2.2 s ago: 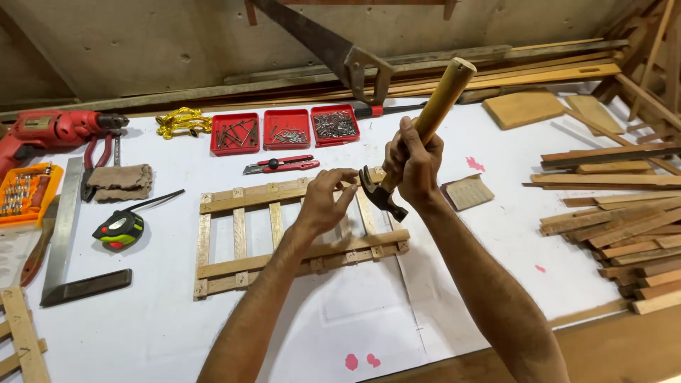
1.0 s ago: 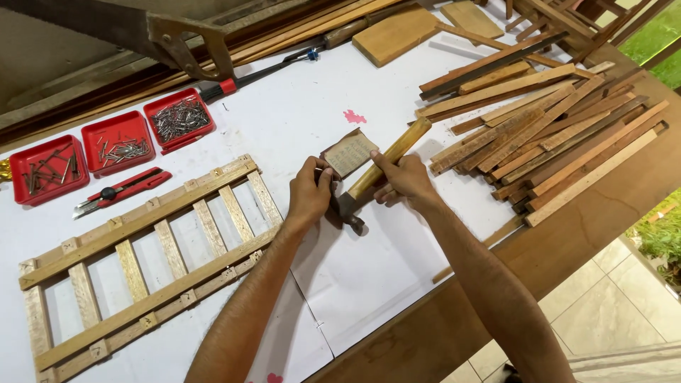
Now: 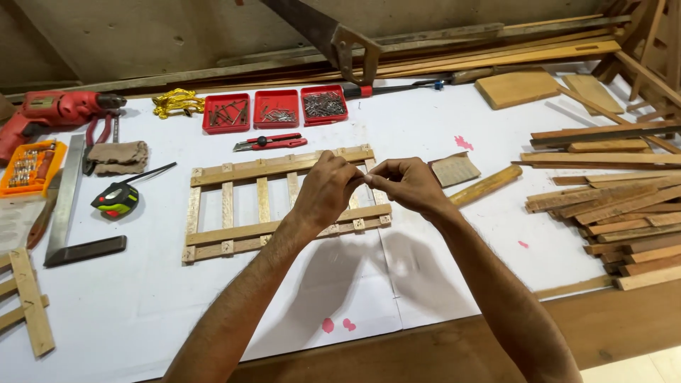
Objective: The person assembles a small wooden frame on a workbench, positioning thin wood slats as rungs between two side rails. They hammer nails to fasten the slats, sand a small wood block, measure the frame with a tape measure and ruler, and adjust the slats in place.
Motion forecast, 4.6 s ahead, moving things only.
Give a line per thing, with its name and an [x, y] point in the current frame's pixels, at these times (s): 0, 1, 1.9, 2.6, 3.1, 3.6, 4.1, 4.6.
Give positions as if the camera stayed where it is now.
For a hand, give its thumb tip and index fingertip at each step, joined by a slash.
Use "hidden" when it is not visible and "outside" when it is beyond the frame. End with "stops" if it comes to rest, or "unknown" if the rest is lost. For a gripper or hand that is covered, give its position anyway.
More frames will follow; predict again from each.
claw hammer with wooden handle: [468, 195] [468, 195] [468, 195] [464, 183] [470, 191] [410, 165] stops
left hand: [365, 182]/[357, 179] [309, 106]/[305, 97] [394, 131]/[389, 125] [436, 193]/[429, 187] [427, 174]/[423, 169] [359, 166]/[352, 152] [354, 173]/[345, 153] [354, 173]/[347, 153]
right hand: [368, 179]/[367, 179] [330, 101]/[333, 104] [414, 132]/[414, 134] [448, 202]/[441, 184] [430, 192]/[444, 180] [390, 154]/[398, 144] [377, 151]/[383, 138] [377, 154]/[382, 143]

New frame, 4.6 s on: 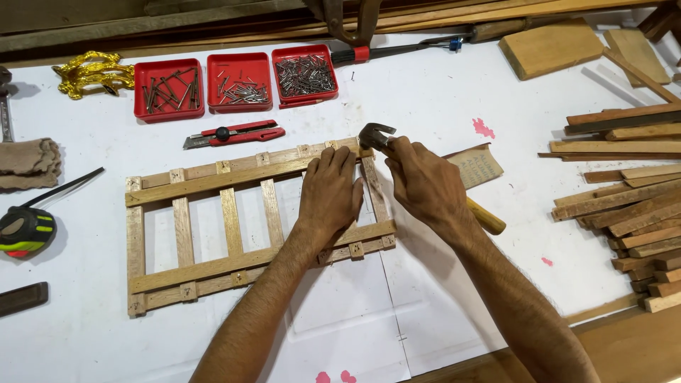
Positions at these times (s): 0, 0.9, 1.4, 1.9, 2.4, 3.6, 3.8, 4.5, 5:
claw hammer with wooden handle: [431, 178] [504, 236] [512, 246] [514, 252] stops
folded piece of sandpaper: [473, 167] [473, 167] [473, 167] [477, 162] [460, 159] [275, 222] [282, 216] [267, 216] [269, 246]
left hand: [360, 182]/[350, 155] [432, 198]/[425, 178] [466, 226]/[454, 218] [456, 179]/[447, 144] [429, 155]/[430, 146] [261, 223]/[266, 213] [262, 232]/[262, 216] [257, 236]/[267, 215] [263, 267]/[269, 242]
right hand: [392, 163]/[399, 148] [466, 231]/[472, 213] [481, 253]/[477, 236] [470, 174]/[496, 151] [462, 167]/[470, 161] [305, 202]/[290, 182] [304, 207]/[296, 192] [308, 221]/[276, 208] [297, 269]/[280, 237]

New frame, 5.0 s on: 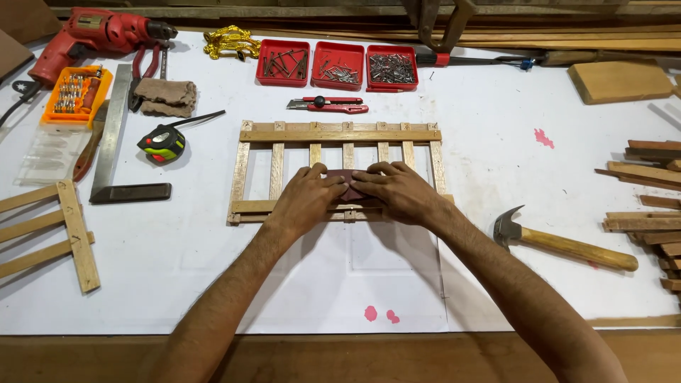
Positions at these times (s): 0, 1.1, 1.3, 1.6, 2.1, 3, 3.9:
folded piece of sandpaper: [347, 184] [352, 174] [351, 164] [387, 146] [559, 169] [532, 119] [505, 126]
left hand: [332, 208]/[342, 187] [329, 193]/[345, 174] [328, 180]/[344, 166] [362, 153]/[369, 144] [549, 158]/[535, 143] [513, 138]/[517, 98] [380, 117]/[375, 88]
right hand: [362, 213]/[353, 184] [370, 203]/[354, 171] [379, 186]/[354, 162] [400, 153]/[386, 142] [582, 166]/[580, 153] [543, 128]/[547, 126] [413, 117]/[421, 98]

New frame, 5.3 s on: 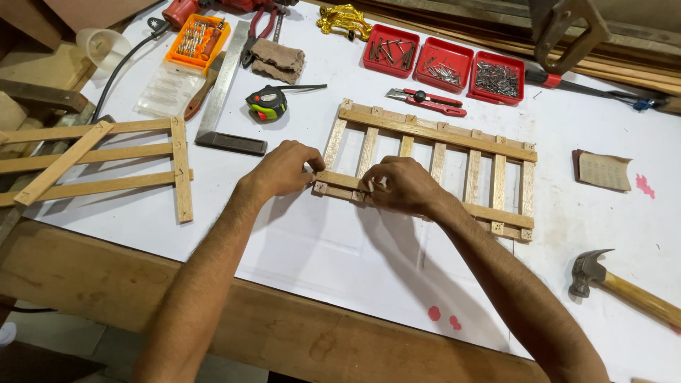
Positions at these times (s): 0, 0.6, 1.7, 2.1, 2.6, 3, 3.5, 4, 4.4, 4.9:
left hand: [310, 177]/[320, 168] [310, 168]/[322, 157] [423, 141]/[420, 137] [417, 144]/[417, 137] [397, 114]/[400, 99] [429, 92]/[434, 76] [483, 84]/[488, 74] [485, 81]/[490, 73] [490, 79]/[497, 70] [608, 78]/[604, 70]
right hand: [371, 191]/[365, 186] [376, 201]/[376, 181] [491, 166]/[492, 156] [484, 172]/[489, 159] [509, 174]/[510, 159] [535, 127]/[540, 119] [511, 93]/[509, 89] [498, 85]/[502, 89] [520, 66]/[514, 77] [639, 65]/[615, 76]

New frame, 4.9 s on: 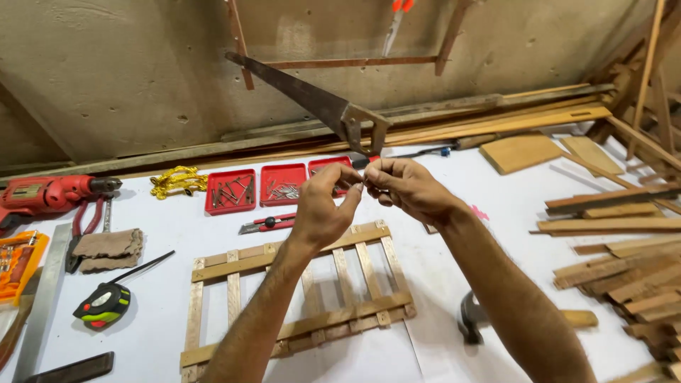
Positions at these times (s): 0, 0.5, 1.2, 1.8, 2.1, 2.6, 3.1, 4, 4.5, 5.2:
claw hammer with wooden handle: [529, 318] [529, 318] [526, 311] [451, 246] [428, 251] [443, 252] [444, 252] [435, 260] [436, 260] [439, 249]
small metal nail: [363, 181] [441, 225] [476, 240] [366, 244] [348, 245] [378, 232] [378, 235] stops
left hand: [360, 186]/[356, 180] [443, 228]/[432, 224] [478, 241]/[470, 240] [365, 245]/[364, 240] [347, 246]/[345, 243] [378, 231]/[379, 228] [379, 233]/[378, 233] [379, 237]/[375, 236] [379, 238]/[376, 239] [369, 243]/[367, 229]
right hand: [374, 169]/[367, 179] [452, 231]/[448, 224] [510, 333]/[503, 316] [426, 250]/[435, 240] [401, 246]/[413, 239] [419, 238]/[422, 236] [419, 234]/[425, 240] [410, 248]/[417, 251] [411, 247]/[419, 252] [417, 236]/[422, 239]

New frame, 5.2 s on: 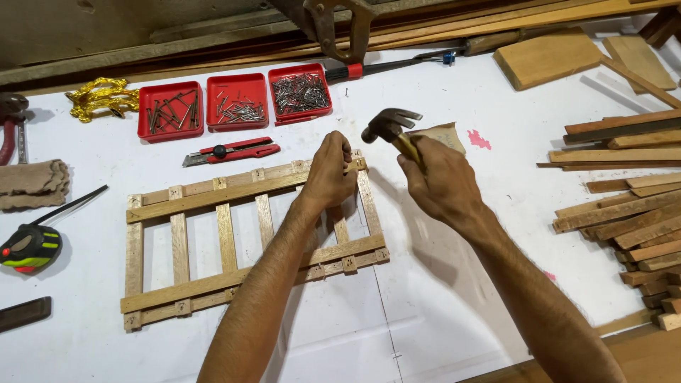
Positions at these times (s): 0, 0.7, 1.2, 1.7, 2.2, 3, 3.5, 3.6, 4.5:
claw hammer with wooden handle: [428, 176] [428, 185] [441, 192] [512, 228] [519, 240] stops
folded piece of sandpaper: [438, 139] [438, 139] [438, 139] [438, 139] [431, 148] [538, 202] [380, 215] [348, 215] [341, 213]
left hand: [351, 169]/[347, 152] [351, 170]/[348, 154] [352, 170]/[349, 154] [408, 172]/[408, 154] [413, 159]/[411, 123] [547, 150]/[518, 161] [366, 171]/[362, 184] [319, 171]/[322, 181] [330, 231]/[338, 213]
right hand: [404, 160]/[411, 163] [397, 171]/[403, 170] [414, 172]/[419, 172] [469, 221]/[466, 197] [471, 193]/[477, 179] [586, 173]/[538, 185] [392, 164]/[380, 192] [360, 166]/[350, 200] [361, 239]/[349, 220]

